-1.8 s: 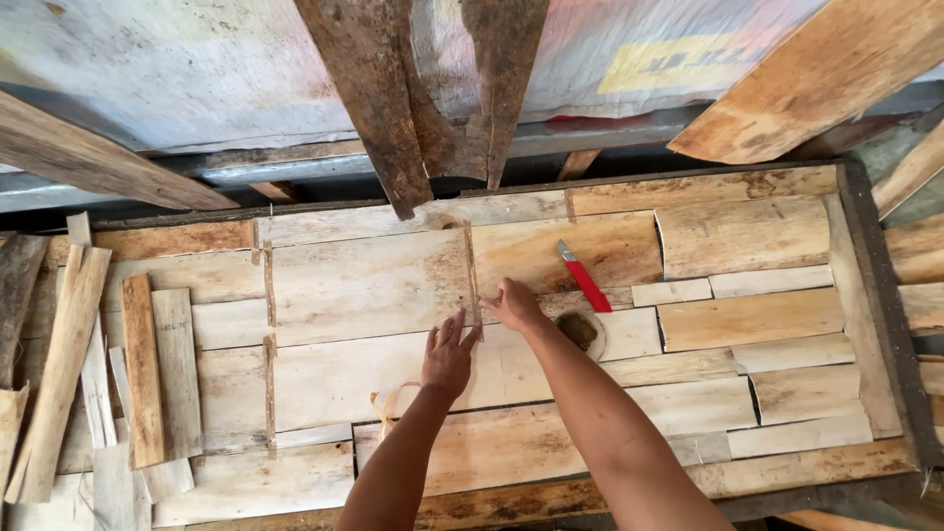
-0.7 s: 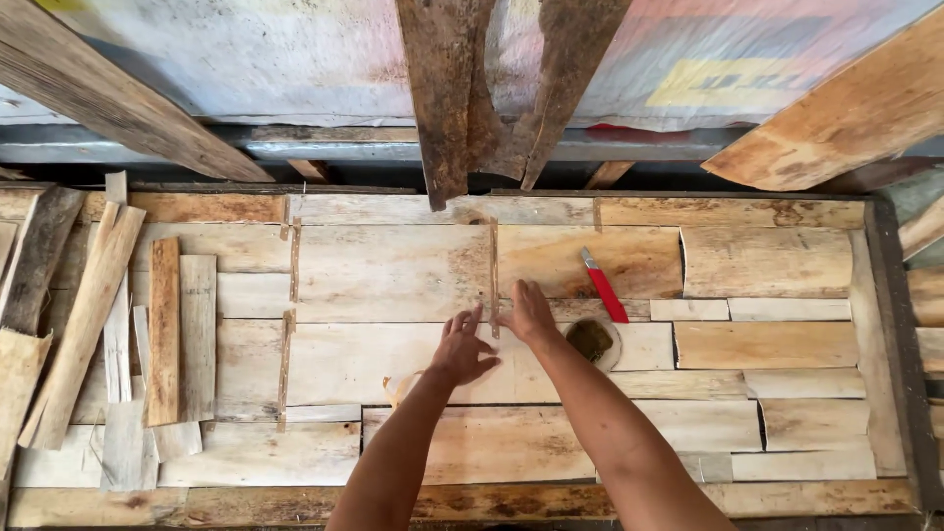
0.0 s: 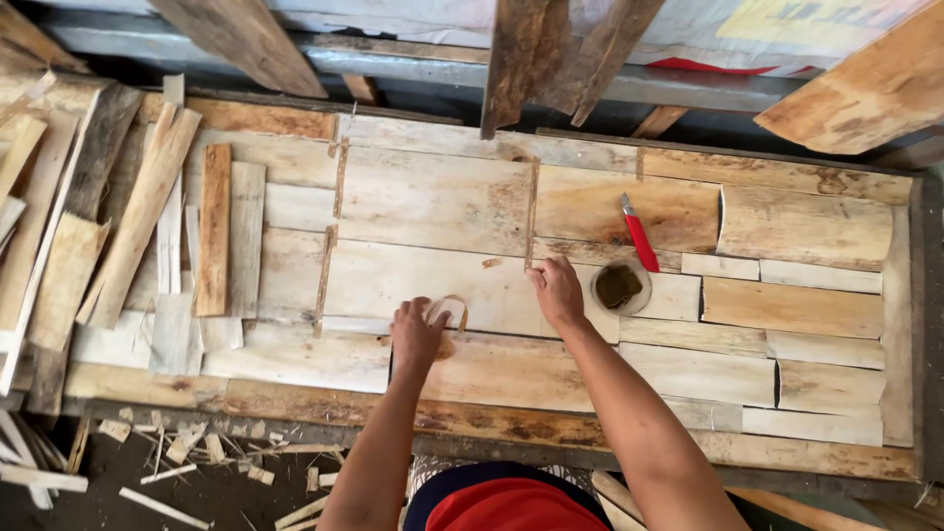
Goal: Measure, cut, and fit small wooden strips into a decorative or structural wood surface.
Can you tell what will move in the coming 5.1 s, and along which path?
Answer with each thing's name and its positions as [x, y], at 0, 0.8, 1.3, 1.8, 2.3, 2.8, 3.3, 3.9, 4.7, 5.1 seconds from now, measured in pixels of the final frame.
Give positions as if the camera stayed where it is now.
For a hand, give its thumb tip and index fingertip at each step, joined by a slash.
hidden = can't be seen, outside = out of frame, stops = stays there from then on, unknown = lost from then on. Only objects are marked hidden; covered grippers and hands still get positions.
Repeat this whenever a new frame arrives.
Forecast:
long brown paper tape strip: [450, 322] [494, 341] [510, 323] [560, 323] [611, 307] [624, 289] [616, 292] [592, 292] [567, 289] [538, 329]
left hand: [445, 313]/[426, 302] [507, 340]/[508, 336] [512, 316]/[523, 314] [544, 320]/[553, 332] [574, 323]/[577, 332] [598, 298]/[596, 307] [594, 296]/[597, 293] [583, 297]/[588, 288] [580, 301]/[570, 295] [526, 303]/[525, 307]
right hand: [527, 272]/[537, 271] [517, 337]/[524, 316] [565, 327]/[556, 319] [561, 329]/[553, 324] [591, 314]/[605, 292] [626, 284]/[639, 279] [600, 298]/[607, 282] [588, 290]/[589, 286] [590, 286]/[590, 266] [563, 277]/[566, 261]

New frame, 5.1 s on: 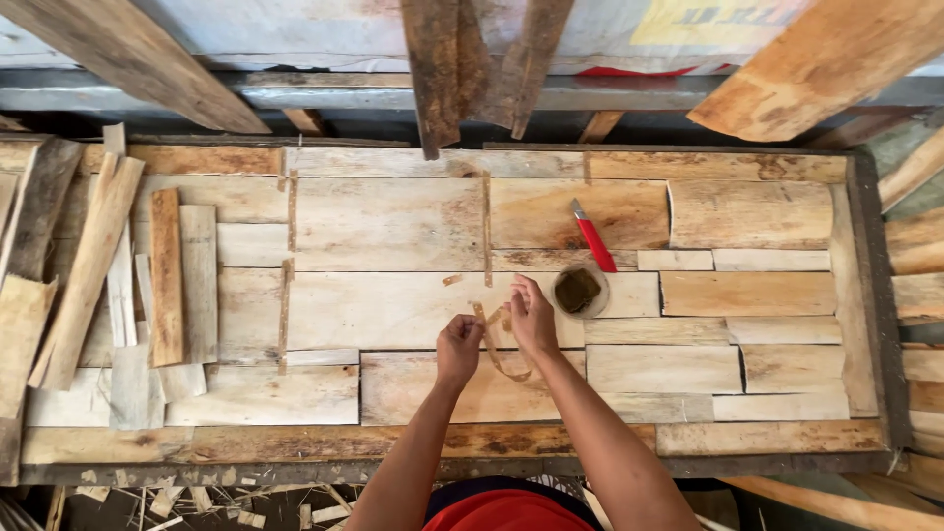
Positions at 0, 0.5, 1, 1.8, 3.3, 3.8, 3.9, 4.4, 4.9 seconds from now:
long brown paper tape strip: [494, 347] [437, 333] [442, 348] stops
small brown tape piece: [451, 279] [446, 288] [524, 283] [564, 286] [464, 313] [436, 283] [433, 277] [407, 262] [415, 215]
clear plastic cup with dark sponge: [580, 291] [580, 291] [580, 291] [563, 283] [483, 306] [503, 319] stops
left hand: [481, 322]/[481, 326] [427, 322]/[415, 305] [493, 307]/[492, 293] [553, 313]/[551, 287] [469, 334]/[471, 310] [444, 290]/[447, 290] [438, 285]/[445, 285] [413, 272]/[418, 277] [402, 245]/[396, 225]
right hand: [514, 292]/[515, 276] [452, 288]/[462, 282] [532, 285]/[538, 284] [558, 291]/[563, 287] [481, 312]/[483, 308] [453, 286]/[456, 289] [449, 283]/[448, 285] [424, 264]/[428, 260] [425, 218]/[429, 221]

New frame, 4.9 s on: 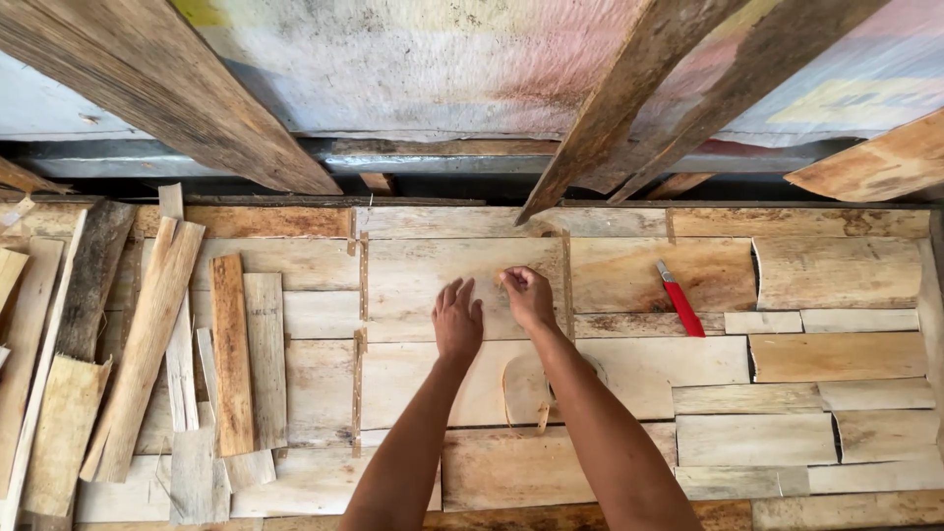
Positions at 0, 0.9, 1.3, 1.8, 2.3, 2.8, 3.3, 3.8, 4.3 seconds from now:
small brown tape piece: [501, 277] [474, 246] stops
left hand: [478, 303]/[471, 280] [481, 295]/[468, 267] [481, 297]/[469, 250] [481, 297]/[469, 250] [481, 298]/[468, 254] stops
right hand: [502, 274]/[503, 276] [476, 243]/[484, 249] [474, 240]/[486, 249] [475, 242]/[488, 251] [470, 240]/[491, 252] [472, 259]/[492, 253] [469, 246]/[492, 254] [472, 256]/[491, 256] [478, 245]/[495, 245]

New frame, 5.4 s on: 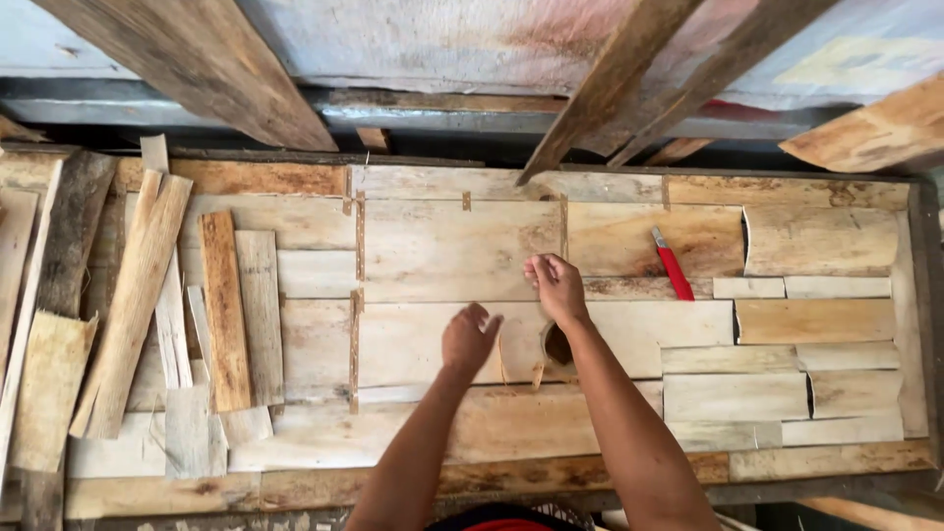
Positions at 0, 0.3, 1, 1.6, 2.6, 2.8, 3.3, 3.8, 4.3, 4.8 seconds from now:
long brown paper tape strip: [521, 375] [517, 364] [566, 362] [579, 351] [577, 329] [574, 326] [560, 333] [543, 320] [546, 352] [529, 390]
left hand: [497, 315]/[486, 315] [498, 356]/[491, 358] [554, 393]/[557, 391] [554, 378]/[547, 383] [562, 356]/[560, 352] [559, 346]/[548, 334] [545, 348]/[539, 333] [546, 347]/[540, 334] [544, 387]/[529, 370] [514, 436]/[509, 418]
right hand: [534, 259]/[527, 262] [537, 331]/[534, 325] [581, 357]/[584, 355] [610, 341]/[621, 333] [598, 325]/[615, 305] [565, 340]/[606, 315] [553, 341]/[580, 325] [551, 343]/[589, 327] stops

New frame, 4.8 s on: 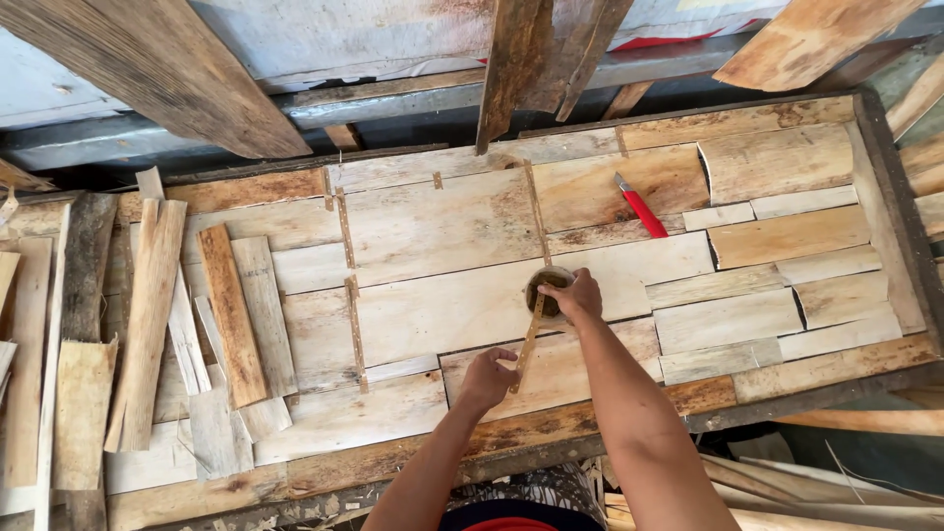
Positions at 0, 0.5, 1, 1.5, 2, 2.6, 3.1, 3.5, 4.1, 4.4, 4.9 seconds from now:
long brown paper tape strip: [529, 339] [525, 341] [529, 339] [537, 335] [504, 387] [482, 401] stops
clear plastic cup with dark sponge: [550, 294] [549, 293] [546, 288] [546, 272] stops
left hand: [519, 375]/[513, 361] [508, 386]/[503, 380] [514, 387]/[506, 378] [520, 383]/[513, 378] [492, 432]/[490, 442] [437, 388]/[430, 352] [426, 398]/[439, 356] [461, 413]/[450, 386] [459, 411]/[450, 383] [457, 409]/[450, 381] [457, 411]/[446, 362]
right hand: [538, 289]/[574, 278] [539, 287]/[563, 280] [546, 278]/[562, 274] [554, 273]/[566, 267] [501, 320]/[505, 317] [467, 348]/[474, 346] [462, 351]/[471, 345] stops

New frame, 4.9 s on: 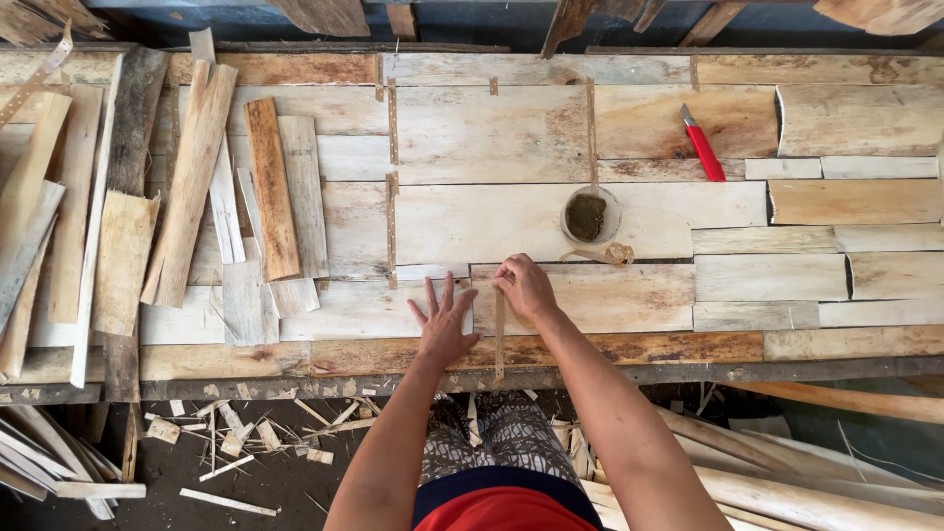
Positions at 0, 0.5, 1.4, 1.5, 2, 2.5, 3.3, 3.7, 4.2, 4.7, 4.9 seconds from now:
long brown paper tape strip: [500, 333] [500, 336] [497, 335] [497, 334] [497, 335] [500, 333] [493, 326] [492, 323] [492, 321] [485, 329] [483, 319]
left hand: [479, 340]/[475, 292] [480, 344]/[460, 275] [481, 342]/[462, 267] [480, 342]/[462, 267] [478, 343]/[461, 264] [466, 311]/[468, 275] [468, 314]/[466, 283] [463, 311]/[467, 305] [484, 308]/[479, 313] stops
right hand: [492, 283]/[501, 281] [493, 282]/[502, 280] [490, 282]/[499, 281] [491, 283]/[499, 281] [491, 286]/[500, 282] [494, 284]/[502, 282] [482, 272]/[486, 272] [475, 263]/[479, 265] stops

